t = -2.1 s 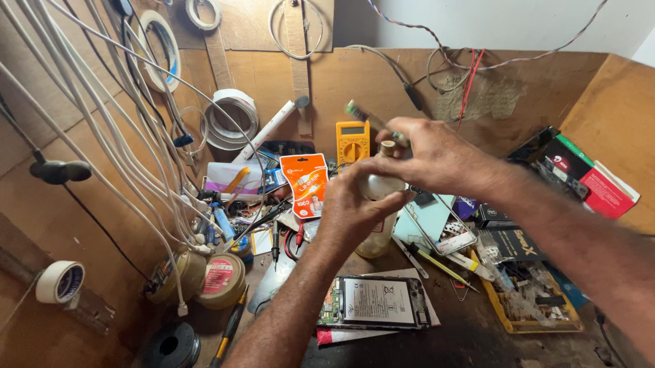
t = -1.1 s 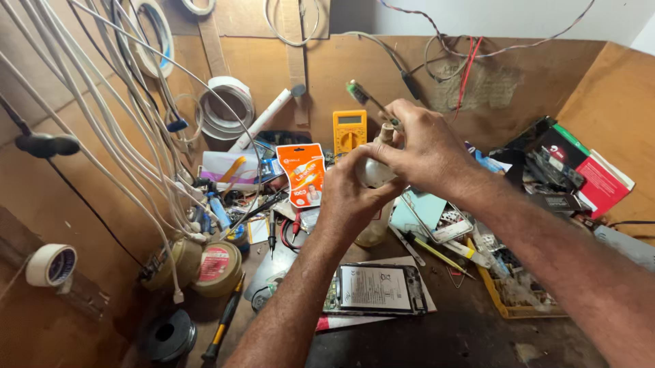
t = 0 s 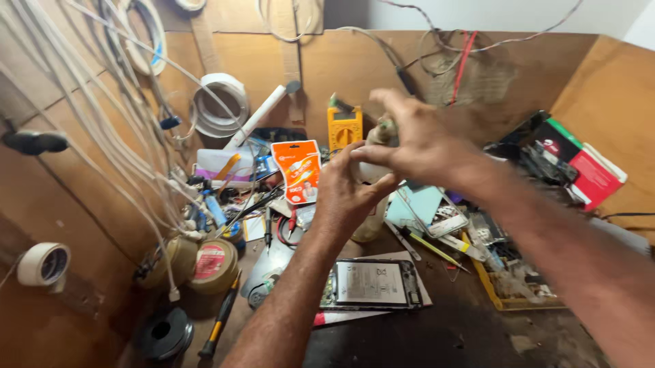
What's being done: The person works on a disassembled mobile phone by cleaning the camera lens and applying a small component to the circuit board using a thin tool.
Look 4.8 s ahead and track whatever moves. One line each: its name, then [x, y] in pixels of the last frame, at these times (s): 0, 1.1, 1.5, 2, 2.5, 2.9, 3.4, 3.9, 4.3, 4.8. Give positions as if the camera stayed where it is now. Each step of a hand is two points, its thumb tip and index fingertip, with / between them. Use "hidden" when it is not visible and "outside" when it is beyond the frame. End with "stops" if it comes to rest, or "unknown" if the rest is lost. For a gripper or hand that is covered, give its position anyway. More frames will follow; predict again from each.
translucent plastic solvent bottle: [372, 192] [372, 166] [350, 174] [351, 183] [347, 173] [346, 169] [346, 167] [342, 182] stops
small beige nozzle cap: [382, 133] [453, 211] [457, 212] hidden hidden hidden hidden [458, 215] stops
green and white toothbrush: [377, 122] [479, 189] [477, 217] [458, 212] [444, 211] [439, 209] [436, 207] [442, 196] [451, 199] [450, 200]
left hand: [401, 178]/[380, 147] [401, 185]/[372, 131] [367, 198]/[366, 144] [365, 210]/[383, 154] [358, 199]/[395, 162] [361, 197]/[397, 160] [359, 200]/[400, 166] [362, 206]/[380, 155] [363, 207]/[372, 151] [371, 201]/[366, 145]
right hand: [359, 157]/[374, 98] [454, 193]/[468, 200] [490, 229]/[481, 216] [461, 222]/[461, 203] [445, 218]/[443, 199] [441, 222]/[439, 203] [438, 224]/[434, 205] [453, 204]/[450, 194] [463, 196]/[454, 215] [469, 195]/[460, 215]

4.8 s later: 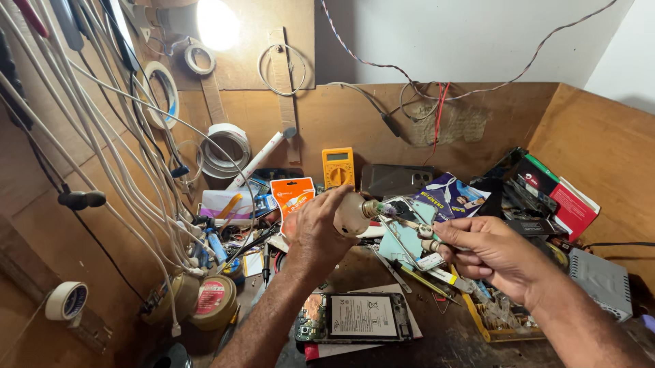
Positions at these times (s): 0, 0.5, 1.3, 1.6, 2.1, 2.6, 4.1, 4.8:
translucent plastic solvent bottle: [334, 219] [339, 212] [354, 223] [356, 219] [356, 219] [356, 219] [345, 212] [346, 211]
small beige nozzle cap: [431, 245] [429, 242] [430, 245] [432, 245] [429, 245] [431, 242] hidden [355, 170]
green and white toothbrush: [426, 232] [434, 222] [451, 221] [451, 231] [449, 253] [466, 228] [347, 162] [357, 159]
left hand: [357, 234]/[351, 186] [369, 216]/[340, 177] [382, 225]/[352, 194] [375, 214]/[327, 179] [421, 205]/[415, 205] [372, 201]/[369, 201] [370, 215]/[350, 178] [375, 214]/[351, 180]
right hand: [442, 227]/[436, 245] [446, 219]/[436, 228] [460, 223]/[445, 228] [458, 234]/[448, 235] [458, 257]/[445, 254] [437, 243]/[449, 240] [331, 180]/[348, 166] [340, 184]/[362, 168]

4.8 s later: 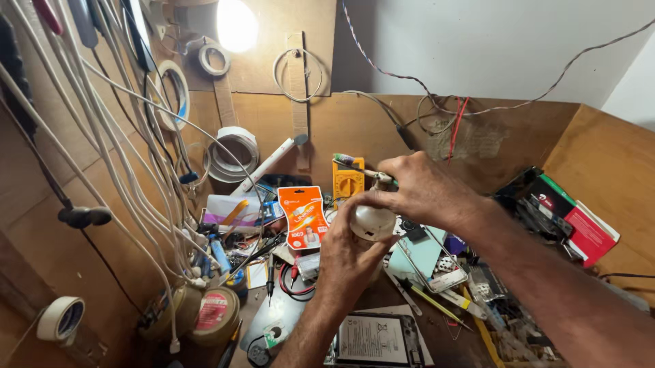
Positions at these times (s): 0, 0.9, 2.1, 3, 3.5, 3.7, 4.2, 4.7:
translucent plastic solvent bottle: [369, 233] [374, 233] [502, 202] [515, 179] [520, 184] stops
small beige nozzle cap: [379, 188] [381, 190] [527, 157] [545, 134] [553, 148] stops
green and white toothbrush: [380, 176] [378, 179] [534, 148] [568, 145] [504, 270] [450, 333] [450, 350] [429, 352]
left hand: [399, 237]/[374, 199] [396, 240]/[370, 200] [384, 243]/[361, 217] [377, 320]/[382, 285] [356, 323]/[361, 298] [357, 321]/[361, 294] [358, 321]/[359, 291] [366, 323]/[360, 292]
right hand: [361, 202]/[384, 185] [363, 204]/[375, 190] [513, 165]/[536, 174] [539, 157]/[567, 162] [512, 248]/[503, 277] [459, 314]/[447, 324] [447, 327]/[446, 321] [427, 351]/[422, 327]

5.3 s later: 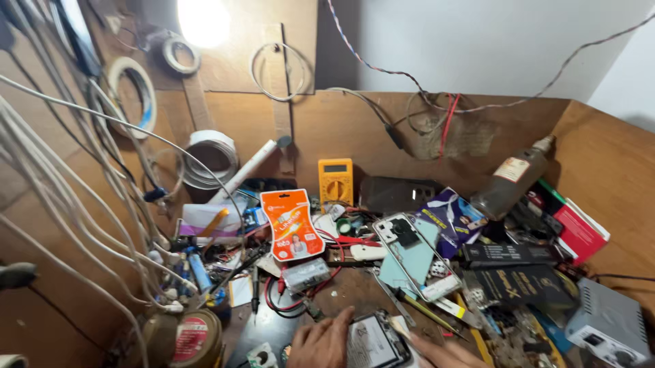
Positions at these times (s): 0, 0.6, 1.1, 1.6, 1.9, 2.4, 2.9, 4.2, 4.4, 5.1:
green and white toothbrush: [418, 348] [407, 335] [422, 326] [405, 338] [416, 334] [404, 343] [418, 335] [404, 339] [420, 341] [419, 338]
left hand: [346, 329]/[345, 305] [340, 333]/[343, 309] [365, 349]/[345, 310] [346, 335]/[344, 308] [372, 359]/[345, 313] [351, 336]/[346, 307] [374, 366]/[342, 313] outside/[347, 312] stops
right hand: [419, 350]/[412, 327] [410, 342]/[406, 317] [421, 336]/[418, 316] [411, 350]/[410, 329] [416, 343]/[415, 320] [409, 351]/[401, 327] [420, 342]/[412, 320] [409, 346]/[407, 320] [417, 346]/[413, 329] [409, 341]/[409, 316]

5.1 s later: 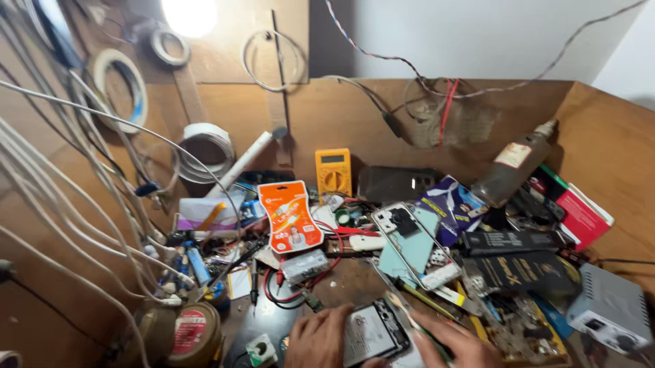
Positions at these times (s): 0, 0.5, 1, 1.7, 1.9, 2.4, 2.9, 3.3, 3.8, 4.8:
green and white toothbrush: [420, 329] [405, 338] [421, 328] [423, 328] [411, 339] [424, 330] [406, 336] [414, 341] [443, 339] [438, 353]
right hand: [410, 332]/[409, 307] [407, 343]/[401, 316] [413, 336]/[412, 312] [419, 334]/[413, 305] [413, 345]/[409, 328] [417, 337]/[416, 310] [413, 344]/[408, 317] [412, 348]/[405, 320] [436, 342]/[427, 316] [436, 363]/[429, 336]

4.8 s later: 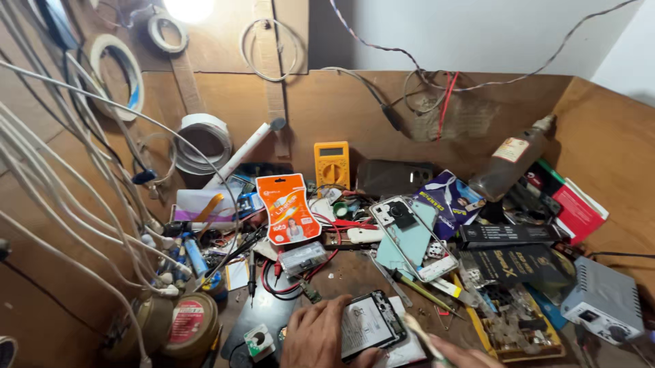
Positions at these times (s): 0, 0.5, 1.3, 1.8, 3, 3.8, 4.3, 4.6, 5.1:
green and white toothbrush: [434, 350] [429, 338] [413, 331] [439, 336] [440, 336] [417, 355] [432, 353] [432, 343] hidden
disassembled phone with exposed battery: [351, 328] [352, 329] [350, 328] [357, 329] [366, 320] [362, 312] [361, 314] [363, 310] [370, 316]
left hand: [376, 356]/[341, 298] [378, 357]/[343, 299] [380, 353]/[344, 298] [343, 322]/[349, 287] [381, 344]/[361, 279] [378, 336]/[347, 267] [381, 339]/[346, 266] [382, 336]/[348, 264] [390, 350]/[366, 261]
right hand: [432, 359]/[426, 333] [439, 354]/[428, 326] [414, 342]/[409, 316] [442, 345]/[442, 323] [436, 330]/[431, 301] [444, 340]/[436, 318] [428, 345]/[422, 324] [432, 353]/[428, 335] [444, 351]/[441, 337]

